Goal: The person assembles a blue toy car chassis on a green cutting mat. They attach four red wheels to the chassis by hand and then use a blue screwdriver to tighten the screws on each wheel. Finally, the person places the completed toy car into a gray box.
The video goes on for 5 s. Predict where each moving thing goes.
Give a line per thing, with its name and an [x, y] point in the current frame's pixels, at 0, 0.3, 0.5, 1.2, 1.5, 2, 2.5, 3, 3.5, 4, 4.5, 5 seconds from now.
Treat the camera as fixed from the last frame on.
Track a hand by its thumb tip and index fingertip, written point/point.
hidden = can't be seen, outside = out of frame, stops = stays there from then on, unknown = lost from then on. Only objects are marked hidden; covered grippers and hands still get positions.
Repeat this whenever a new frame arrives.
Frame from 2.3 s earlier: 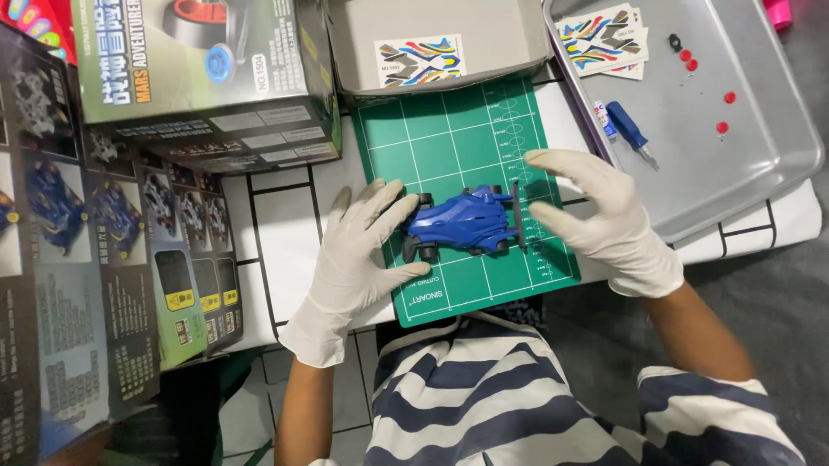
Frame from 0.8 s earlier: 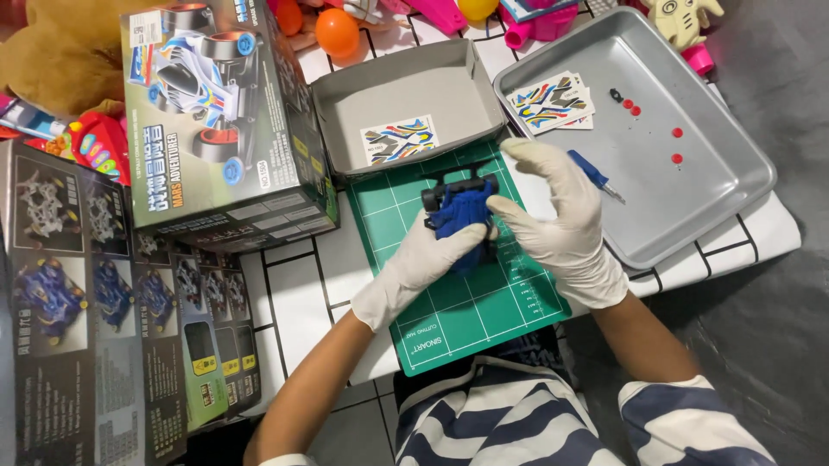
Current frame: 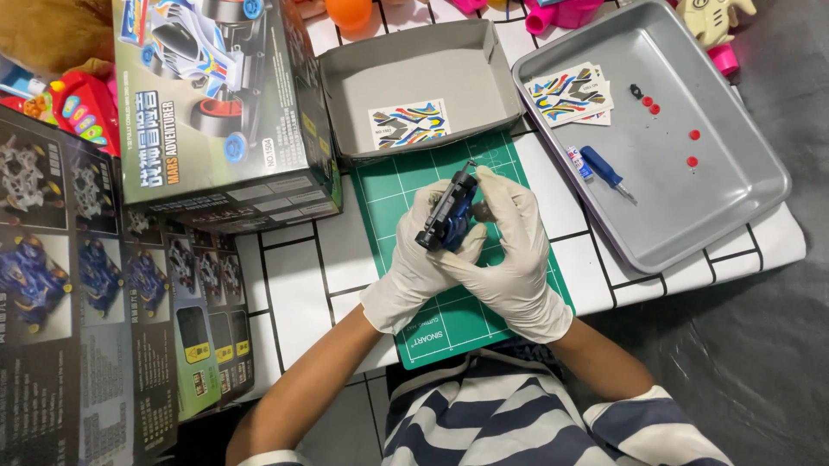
small black plastic clip: [636, 91] [636, 91] [636, 91] [636, 91] [636, 91] [636, 91] [636, 91] [636, 91] [644, 65] hidden hidden hidden
left hand: [483, 230]/[449, 186] [477, 221]/[450, 180] [484, 237]/[454, 188] [472, 223]/[455, 189] [477, 229]/[457, 191] [468, 228]/[461, 196] [463, 226]/[455, 194] [477, 227]/[457, 188] [481, 226]/[467, 191] stops
right hand: [425, 244]/[482, 174] [432, 252]/[483, 183] [438, 258]/[482, 185] [431, 262]/[476, 186] [430, 264]/[476, 191] [431, 262]/[474, 192] [437, 259]/[475, 191] [670, 96]/[658, 95] [644, 76]/[643, 69] [478, 217]/[484, 211] [492, 216]/[483, 232] [512, 205]/[508, 175]

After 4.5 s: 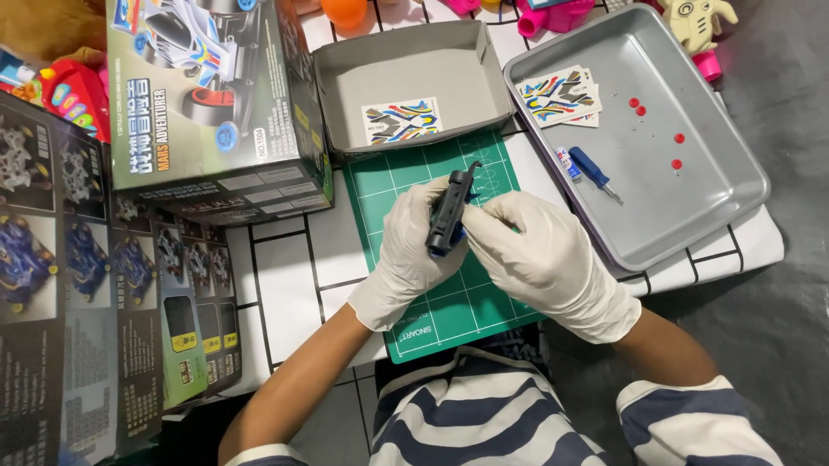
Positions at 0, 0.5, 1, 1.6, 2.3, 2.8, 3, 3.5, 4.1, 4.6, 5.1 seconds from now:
blue toy car chassis: [452, 212] [445, 207] [472, 247] [470, 249] [450, 228] [449, 215] [450, 216] [446, 224] [457, 236] stops
small red wheel: [676, 164] [676, 164] [676, 164] [676, 164] [676, 164] [690, 153] [696, 148] [713, 134] [513, 204] [501, 206] [501, 208]
left hand: [463, 220]/[454, 187] [463, 218]/[450, 187] [482, 261]/[472, 230] [485, 259]/[472, 236] [469, 251]/[450, 236] [471, 243]/[442, 166] [467, 243]/[448, 165] [465, 251]/[440, 199] [459, 269]/[474, 202] stops
right hand: [477, 209]/[468, 225] [497, 199]/[492, 169] [487, 268]/[458, 157] [477, 260]/[471, 211] [554, 176]/[556, 129] [662, 167]/[673, 146] [670, 165]/[676, 143] [712, 141]/[721, 121] [503, 211]/[510, 183] [494, 216]/[499, 195] [496, 217]/[503, 203]

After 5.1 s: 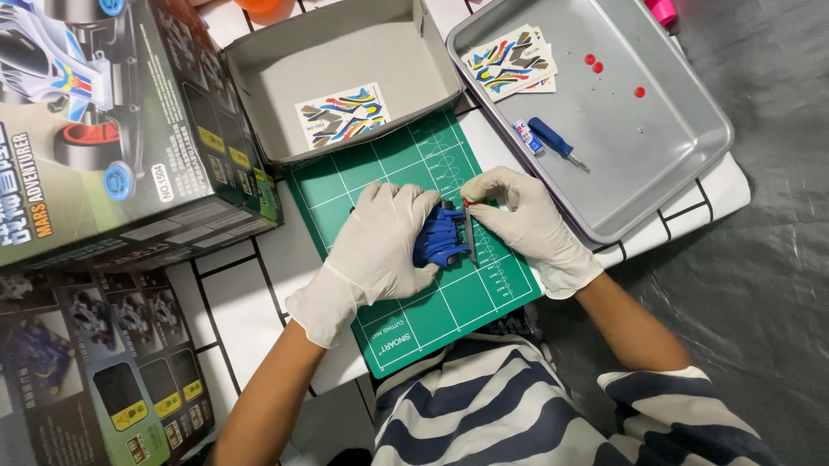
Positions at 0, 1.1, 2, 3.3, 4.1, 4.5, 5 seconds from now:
blue toy car chassis: [425, 239] [426, 237] [423, 227] [425, 228] [433, 230] [436, 223] [414, 241]
small red wheel: [466, 203] [467, 190] [467, 190] [467, 190] [499, 251] [492, 258] hidden
small red wheel: [639, 92] [639, 92] [488, 235] [480, 247] [451, 296] hidden hidden
small red wheel: [597, 67] [597, 67] [597, 67] [597, 67] hidden hidden [500, 192]
left hand: [429, 271]/[435, 200] [437, 270]/[437, 202] [435, 260]/[429, 187] [435, 262]/[429, 190] [459, 235]/[402, 224] [485, 226]/[403, 186] [401, 290]/[415, 206]
right hand: [463, 209]/[468, 193] [657, 107]/[648, 92] [492, 241]/[483, 221] [486, 263]/[509, 269] [600, 72]/[597, 78] [624, 49]/[626, 65] [502, 199]/[494, 194]

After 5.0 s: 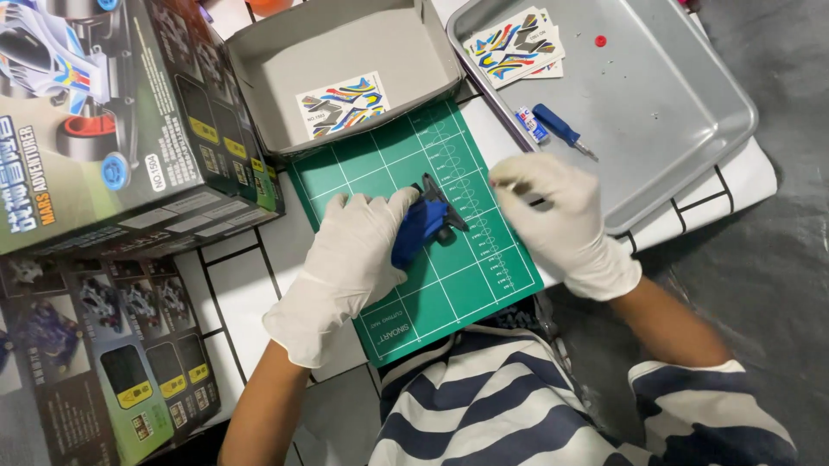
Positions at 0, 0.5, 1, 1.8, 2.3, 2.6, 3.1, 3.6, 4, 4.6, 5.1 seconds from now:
small red wheel: [494, 184] [461, 228] [463, 227] [464, 226] [462, 226] [462, 226] [462, 226] [462, 254] [440, 277] stops
small red wheel: [600, 40] [600, 40] [600, 40] [600, 40] [600, 40] [600, 40] [600, 40] [600, 40] [562, 85] [504, 155] [453, 215]
left hand: [397, 282]/[411, 198] [410, 268]/[404, 206] [412, 269]/[407, 205] [411, 267]/[408, 205] [411, 268]/[407, 204] [408, 267]/[405, 207] [409, 266]/[407, 205] [396, 261]/[421, 206] [378, 250]/[427, 217] [408, 262]/[424, 214] [409, 261]/[418, 219]
right hand: [497, 190]/[487, 185] [462, 230]/[457, 223] [462, 228]/[459, 222] [470, 233]/[472, 205] [464, 225]/[457, 209] [465, 225]/[451, 213] [457, 227]/[450, 210] [618, 82]/[604, 59] [600, 45]/[592, 36] [486, 186]/[477, 180] [453, 220]/[445, 193]

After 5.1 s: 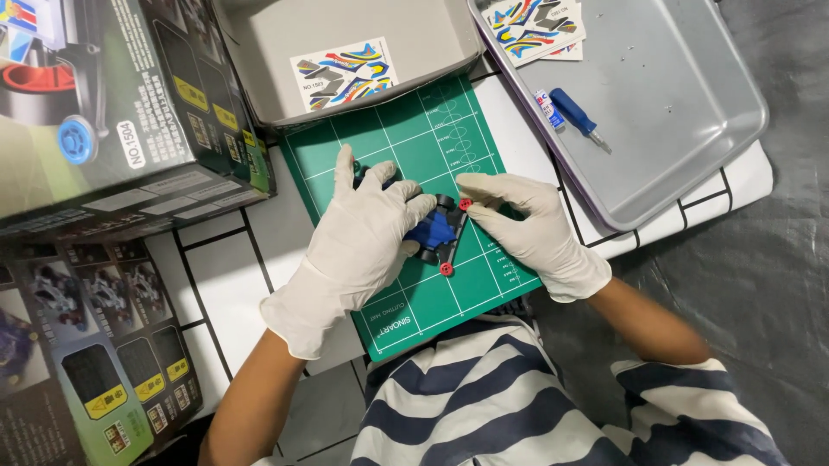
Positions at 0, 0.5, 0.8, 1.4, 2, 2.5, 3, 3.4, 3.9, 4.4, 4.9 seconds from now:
tiny metal screw: [668, 107] [668, 107] [668, 107] [668, 107] [668, 107] [668, 107] hidden hidden hidden [487, 192] [467, 197]
left hand: [414, 250]/[426, 205] [414, 250]/[429, 202] [413, 249]/[430, 201] [415, 248]/[433, 199] [466, 245]/[488, 210] [615, 332]/[621, 331] [600, 307]/[607, 308] [494, 273]/[504, 236] [456, 215]/[440, 180] [437, 195]/[421, 196] [407, 191]/[403, 210]
right hand: [467, 209]/[461, 179] [473, 207]/[465, 177] [468, 208]/[467, 179] [530, 222]/[536, 202] outside/[770, 90] outside/[658, 47] [655, 156]/[639, 167] [703, 114]/[705, 135] [694, 104]/[677, 107] [492, 186]/[486, 187] [472, 191]/[467, 188]

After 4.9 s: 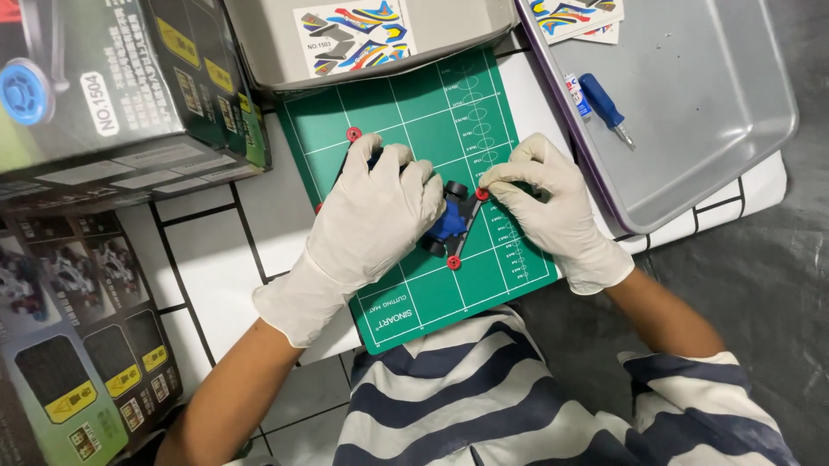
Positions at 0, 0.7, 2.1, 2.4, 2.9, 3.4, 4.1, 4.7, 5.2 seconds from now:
left hand: [420, 178]/[413, 198] [428, 180]/[412, 201] [430, 179]/[410, 199] [425, 179]/[410, 202] [436, 183]/[414, 199] [419, 184]/[414, 199] [423, 181]/[412, 201] [418, 184]/[413, 198] [426, 182]/[411, 201]

